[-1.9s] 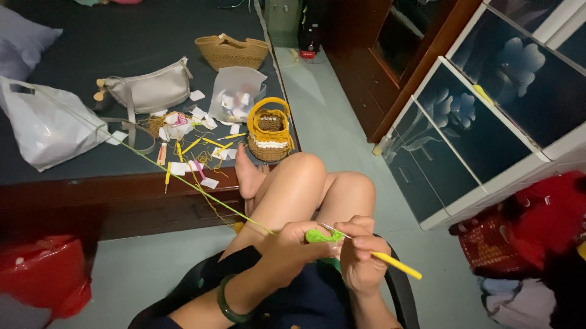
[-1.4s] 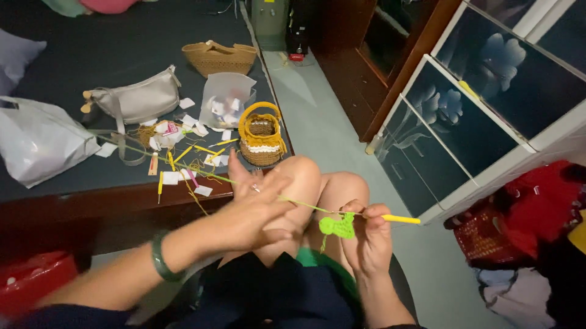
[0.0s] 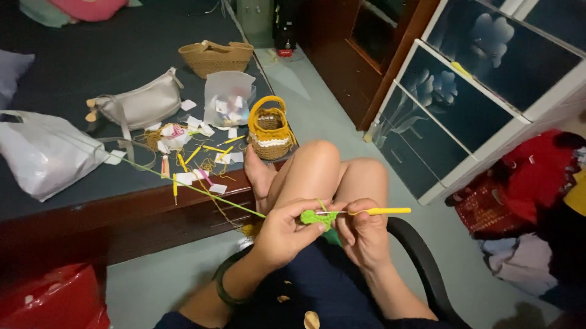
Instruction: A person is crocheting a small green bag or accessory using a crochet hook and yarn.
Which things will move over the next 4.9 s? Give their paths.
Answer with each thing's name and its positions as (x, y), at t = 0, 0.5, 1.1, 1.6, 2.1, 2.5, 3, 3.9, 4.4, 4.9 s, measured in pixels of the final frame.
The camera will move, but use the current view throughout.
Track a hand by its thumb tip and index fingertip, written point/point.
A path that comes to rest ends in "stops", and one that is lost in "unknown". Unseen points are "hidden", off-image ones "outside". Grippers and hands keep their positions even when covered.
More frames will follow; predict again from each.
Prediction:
yellow crochet hook: (368, 211) (369, 213) (379, 218) (379, 231) (371, 251) (362, 261) (344, 281) (356, 261) (352, 263) (347, 261)
green crochet piece: (318, 218) (311, 226) (312, 226) (309, 224) (305, 222) (306, 224) (304, 222) (300, 224) (302, 224) (310, 228)
green yarn strand: (174, 181) (163, 190) (170, 188) (171, 190) (170, 190) (170, 191) (167, 189) (159, 189) stops
left hand: (324, 225)/(327, 204) (315, 228)/(320, 215) (311, 228)/(318, 216) (311, 228)/(316, 211) (306, 225)/(313, 206) (307, 221)/(312, 210) (309, 224)/(308, 204) (303, 226)/(304, 203) (306, 224)/(304, 201) (317, 229)/(314, 205)
right hand: (364, 215)/(351, 212) (366, 218)/(351, 219) (367, 224)/(353, 220) (361, 234)/(350, 227) (350, 248)/(342, 238) (339, 252)/(336, 242) (326, 244)/(320, 219) (338, 256)/(334, 247) (335, 255)/(327, 244) (332, 252)/(327, 241)

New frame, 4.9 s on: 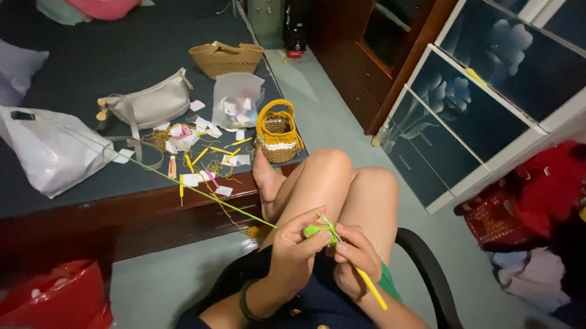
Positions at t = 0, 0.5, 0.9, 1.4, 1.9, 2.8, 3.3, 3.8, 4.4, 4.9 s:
yellow crochet hook: (356, 269) (378, 250) (380, 250) (379, 234) (382, 259) (383, 223) (391, 229) (388, 247) (358, 275) (355, 273)
green crochet piece: (319, 233) (317, 228) (316, 225) (316, 228) (324, 238) (330, 237) (329, 235) (322, 230) (318, 229) (312, 225)
left hand: (326, 234)/(325, 210) (323, 229)/(324, 207) (318, 228)/(321, 207) (326, 230)/(327, 210) (337, 247)/(342, 234) (335, 239)/(332, 228) (331, 236)/(331, 226) (324, 231)/(324, 220) (320, 230)/(325, 220) (316, 225)/(318, 215)
right hand: (341, 258)/(337, 247) (370, 247)/(359, 240) (368, 245)/(358, 240) (372, 236)/(359, 230) (365, 258)/(353, 251) (386, 227)/(370, 229) (389, 233)/(373, 232) (371, 245)/(363, 240) (340, 260)/(342, 253) (332, 256)/(336, 246)

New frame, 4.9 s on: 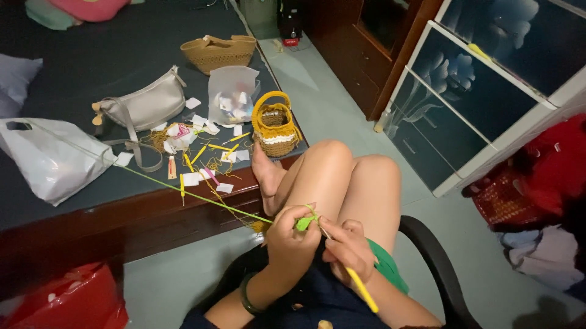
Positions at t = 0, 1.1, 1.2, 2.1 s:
yellow crochet hook: (350, 271) (352, 264) (354, 264) (360, 254)
green crochet piece: (306, 223) (321, 224) (326, 225) (307, 221)
left hand: (309, 222)/(311, 213) (325, 227)/(316, 207) (328, 231)/(320, 211) (307, 223)/(308, 199)
right hand: (326, 254)/(330, 244) (341, 253)/(341, 246) (345, 253)/(343, 247) (347, 247)/(343, 238)

